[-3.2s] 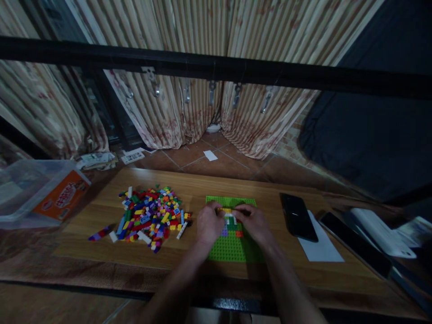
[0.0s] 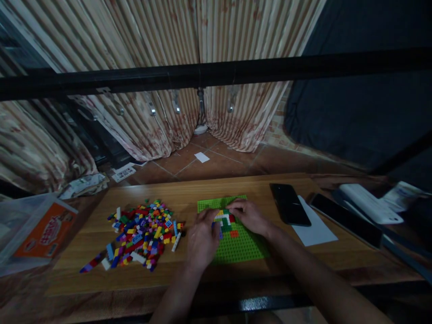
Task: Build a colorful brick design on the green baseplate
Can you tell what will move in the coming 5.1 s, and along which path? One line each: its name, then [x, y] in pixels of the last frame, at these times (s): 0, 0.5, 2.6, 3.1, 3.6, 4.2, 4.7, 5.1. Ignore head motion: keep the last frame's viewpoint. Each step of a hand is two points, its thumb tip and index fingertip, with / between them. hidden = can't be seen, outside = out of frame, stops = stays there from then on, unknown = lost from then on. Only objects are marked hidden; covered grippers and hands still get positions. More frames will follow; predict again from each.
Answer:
long white brick: [176, 242] [176, 242] [176, 242] [176, 242] [177, 244] [239, 225] [231, 221] [231, 223]
right hand: [230, 209]/[225, 211] [228, 212]/[225, 211] [265, 250]/[262, 247] [205, 263]/[198, 258] [172, 254]/[175, 238] [239, 236]/[240, 221] [233, 232]/[228, 217] [233, 231]/[228, 217]

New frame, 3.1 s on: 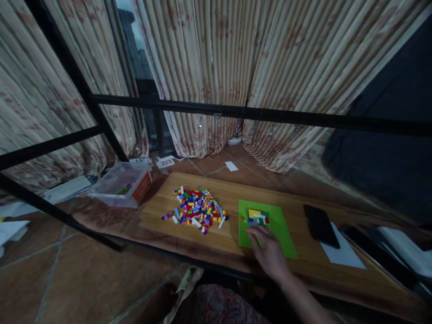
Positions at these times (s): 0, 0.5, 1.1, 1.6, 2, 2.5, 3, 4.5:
long white brick: [222, 221] [223, 222] [274, 224] [265, 220] [265, 221] [265, 220] hidden [266, 222]
right hand: [251, 236]/[243, 233] [220, 227]/[222, 217] [273, 231]/[274, 221] [267, 228]/[264, 216] [267, 227]/[264, 216] [266, 227]/[264, 216] [260, 221]/[257, 218] [234, 211]/[230, 208]

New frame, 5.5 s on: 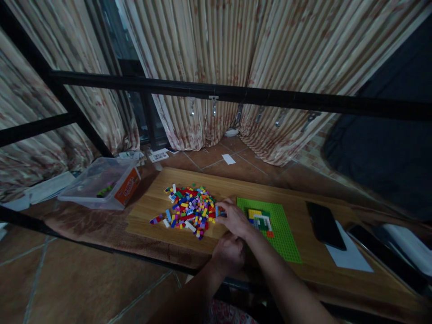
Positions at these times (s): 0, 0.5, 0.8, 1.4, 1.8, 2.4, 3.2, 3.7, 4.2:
light blue brick: [217, 212] [257, 217] [278, 221] [271, 220] stops
left hand: [244, 247]/[250, 242] [242, 244]/[249, 243] [243, 242]/[249, 242] [243, 242]/[250, 242] [243, 243]/[249, 243] [243, 242]/[249, 242] [164, 228]/[167, 220] [174, 189]/[172, 186] [180, 198]/[181, 195]
right hand: [217, 219]/[214, 207] [257, 226]/[257, 209] [279, 229]/[277, 214] [273, 223]/[269, 214] [271, 216]/[270, 219] [270, 213]/[272, 221] [301, 247]/[297, 239] unknown

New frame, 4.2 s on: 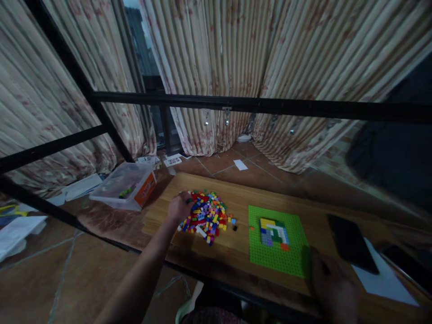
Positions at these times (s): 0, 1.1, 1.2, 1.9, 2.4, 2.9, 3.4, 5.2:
long dark green brick: [190, 198] [276, 226] [277, 226] [277, 226] [277, 225] [277, 224] hidden [276, 227]
left hand: [192, 203]/[193, 199] [277, 228]/[278, 224] [277, 228]/[276, 223] [276, 229]/[275, 227] [276, 229]/[274, 221] [278, 221]/[270, 208] [280, 224]/[281, 215] [191, 193]/[190, 194]

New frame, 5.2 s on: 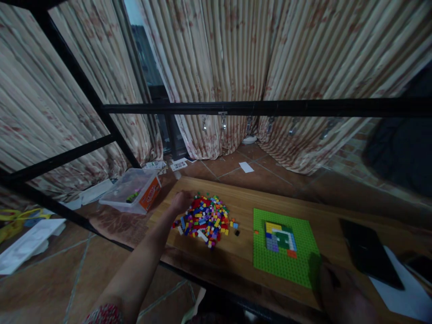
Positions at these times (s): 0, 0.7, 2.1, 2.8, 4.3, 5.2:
small red brick: hidden [257, 240] hidden [285, 239] stops
long white brick: [203, 236] [203, 236] [203, 236] [203, 236] [203, 236] [236, 232]
left hand: [193, 197]/[193, 198] [259, 242]/[263, 241] [295, 251]/[291, 252] [253, 247]/[260, 241] [198, 239]/[203, 232] [238, 236]/[238, 234]

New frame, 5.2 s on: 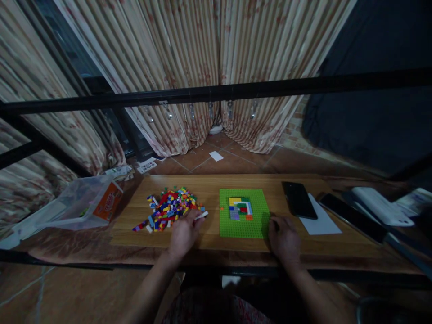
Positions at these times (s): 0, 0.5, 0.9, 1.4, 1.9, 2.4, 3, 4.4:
long white brick: [201, 216] [233, 208] [237, 208] stops
left hand: [202, 218]/[203, 217] [230, 212]/[232, 213] [240, 214]/[237, 208] [242, 215]/[239, 206] [235, 206]/[230, 199] [236, 206]/[230, 199] [224, 207]/[221, 199] [173, 214]/[177, 209]

